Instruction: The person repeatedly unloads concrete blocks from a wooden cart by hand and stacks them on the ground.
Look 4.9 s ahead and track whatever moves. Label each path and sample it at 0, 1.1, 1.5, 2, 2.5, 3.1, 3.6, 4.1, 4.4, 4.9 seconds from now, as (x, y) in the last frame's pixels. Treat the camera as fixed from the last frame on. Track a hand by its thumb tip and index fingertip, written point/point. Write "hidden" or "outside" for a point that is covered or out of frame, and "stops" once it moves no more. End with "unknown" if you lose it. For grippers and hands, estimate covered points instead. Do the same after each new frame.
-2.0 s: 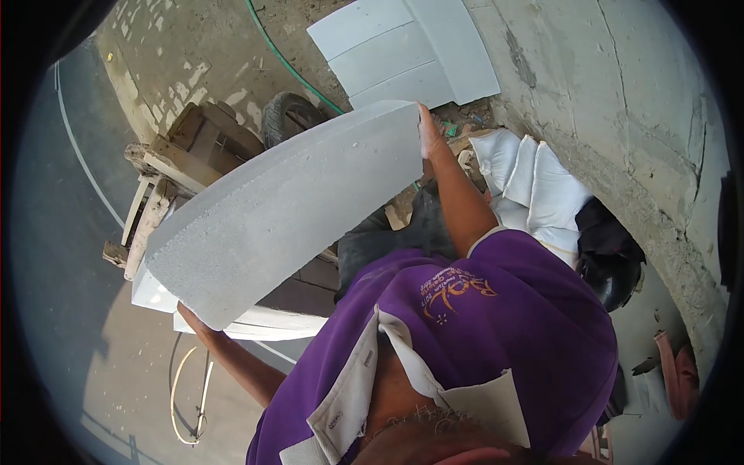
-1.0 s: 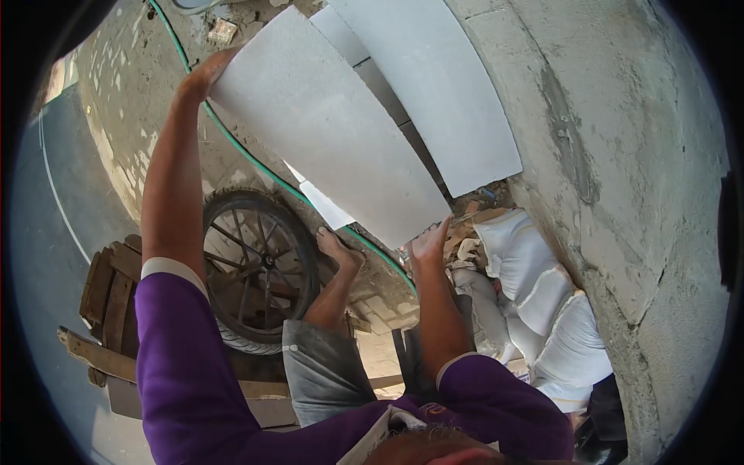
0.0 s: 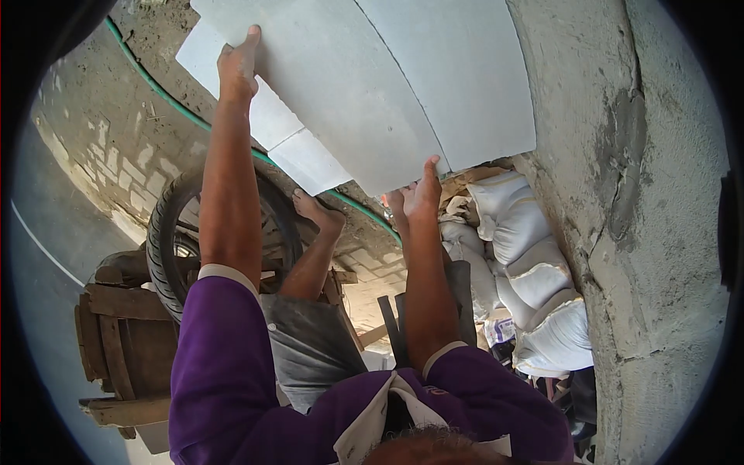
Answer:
light grey concrete block: hidden outside (258, 396) (268, 418) (263, 413) (259, 420) (267, 425) (279, 422) (279, 428) (294, 452)
left hand: (258, 27)/(251, 40) outside (295, 426)/(305, 416) (321, 396)/(333, 386) (335, 389)/(348, 373) (334, 399)/(335, 387) (346, 400)/(349, 383) (350, 397)/(356, 383) (337, 405)/(342, 391) (312, 426)/(319, 408)
right hand: (435, 158)/(416, 158) (303, 398)/(327, 334) outside (196, 449)/(186, 438) (209, 447)/(192, 436) (211, 452)/(199, 439) (215, 456)/(205, 446) (203, 453)/(200, 442) (214, 450)/(219, 431) outside

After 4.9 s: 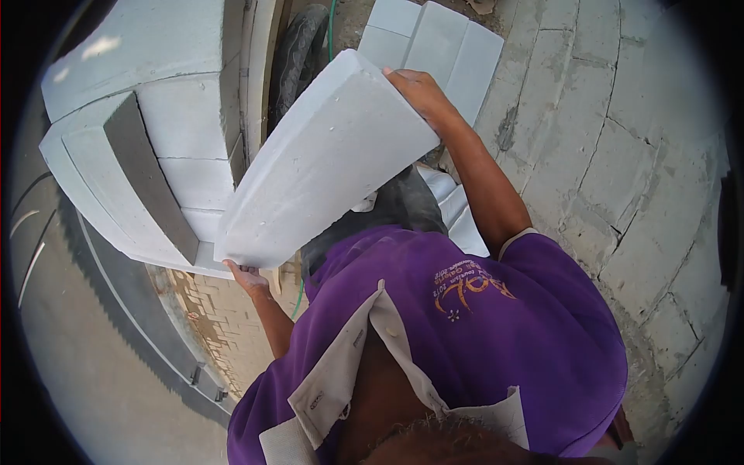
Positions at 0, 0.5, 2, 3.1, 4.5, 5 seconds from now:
light grey concrete block: (325, 163) (473, 172) (391, 48) (374, 64) stops
left hand: (223, 262)/(234, 252) (327, 119)/(323, 132) outside (364, 151)/(349, 146) (162, 259)/(180, 265) (156, 259)/(178, 266)
right hand: (388, 72)/(384, 83) (557, 189)/(542, 184) (383, 104)/(376, 95) (485, 90)/(475, 94) (62, 146)/(66, 126) (70, 136)/(76, 117)

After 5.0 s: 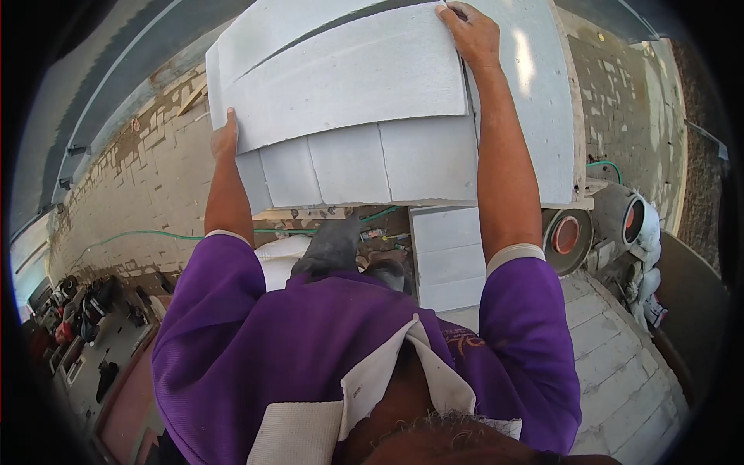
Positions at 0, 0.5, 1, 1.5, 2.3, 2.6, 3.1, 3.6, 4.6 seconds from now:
light grey concrete block: (349, 79) (346, 77) (315, 96) (314, 106) (309, 169) (277, 193) (351, 184) (389, 174) (500, 380)
left hand: (232, 110)/(226, 134) (234, 111)/(226, 133) (238, 120)/(227, 140) (270, 78)/(252, 80) (269, 136)/(242, 119) (242, 150)/(229, 143) (210, 129)/(215, 129) (217, 131)/(226, 126) (448, 261)/(442, 251)
right hand: (441, 15)/(451, 15) (427, 11)/(439, 2) (426, 11)/(434, 5) (438, 11)/(442, 6) (466, 122)/(467, 106) (477, 156)/(469, 142) (468, 183)/(470, 167) (490, 146)/(471, 148) (505, 392)/(498, 379)

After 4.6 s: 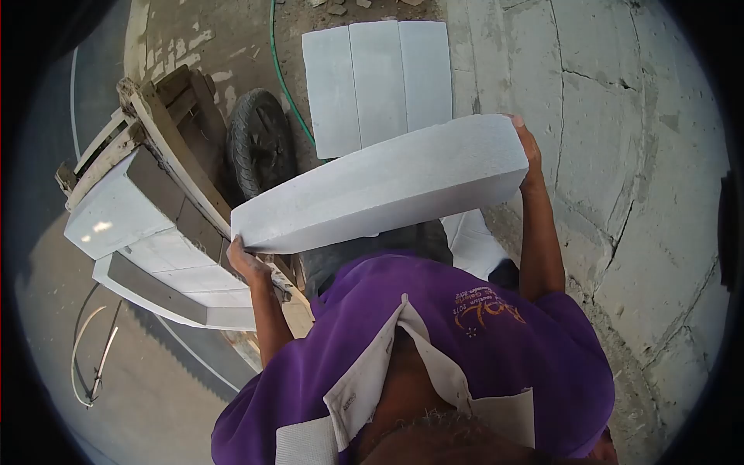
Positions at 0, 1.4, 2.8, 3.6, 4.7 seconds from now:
light grey concrete block: (384, 188) (374, 74) (372, 39) stops
light grey concrete block: (145, 296) (145, 296) (145, 296) (145, 296) (137, 283)
left hand: (235, 236)/(239, 231) (300, 69)/(295, 74) (329, 113)/(317, 119) (183, 316)/(187, 321) (110, 294)/(120, 300)
right hand: (518, 117)/(488, 120) (425, 80)/(421, 87) (408, 96)/(418, 102) (155, 153)/(158, 137) (106, 214)/(99, 189)

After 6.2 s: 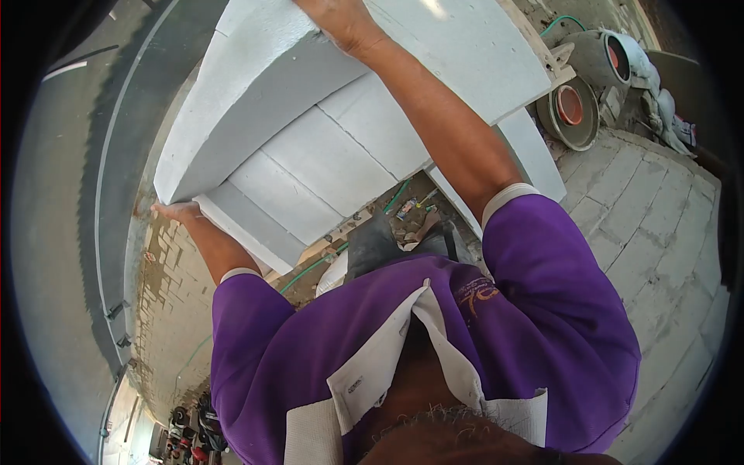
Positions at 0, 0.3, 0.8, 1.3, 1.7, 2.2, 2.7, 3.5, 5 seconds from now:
light grey concrete block: (250, 99) (341, 143) (553, 271) (558, 277) (526, 217) (521, 198) (514, 186) (521, 189) (550, 181)
light grey concrete block: (465, 52) (465, 52) (465, 52) (465, 52) hidden hidden hidden hidden (414, 14)
left hand: (152, 211)/(162, 187) (169, 227)/(182, 195) (310, 212)/(310, 177) (492, 192)/(485, 187) (488, 145)/(479, 142) (498, 133)/(486, 131) (495, 133)/(478, 121) (503, 138)/(490, 131) outside
right hand: outside (460, 85)/(442, 76) (610, 281)/(594, 258) (583, 303)/(578, 294) (549, 245)/(544, 241) (542, 225)/(535, 223) (513, 219)/(501, 220) (523, 215)/(516, 212) (531, 70)/(545, 87)

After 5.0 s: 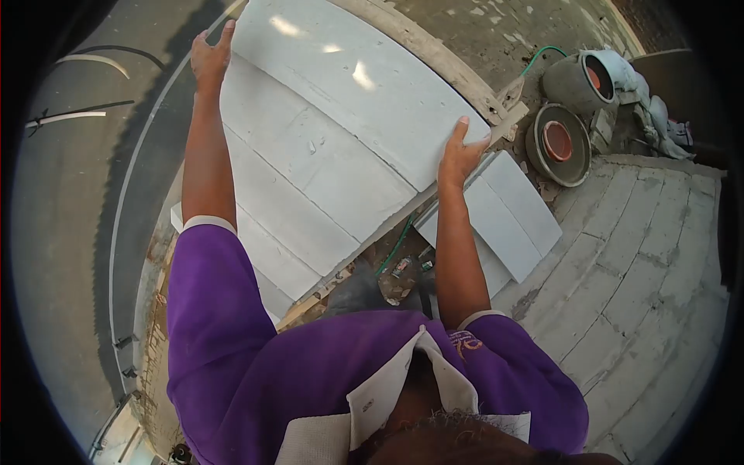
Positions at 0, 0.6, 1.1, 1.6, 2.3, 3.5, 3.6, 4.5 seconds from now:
light grey concrete block: (355, 87) (362, 82) (313, 82) (346, 224) (477, 289) (472, 252) (470, 254) (470, 261)
left hand: (235, 23)/(203, 33) outside/(227, 11) (144, 41)/(163, 42) (98, 207)/(119, 169) (435, 249)/(430, 251) (442, 207)/(437, 215) (440, 210)/(435, 218) (240, 90)/(210, 96)
right hand: (463, 120)/(488, 132) (467, 125)/(489, 134) (495, 142)/(483, 153) (534, 207)/(513, 193) (523, 294)/(510, 297) (494, 279)/(488, 279) (490, 279)/(485, 281) (417, 211)/(412, 211)

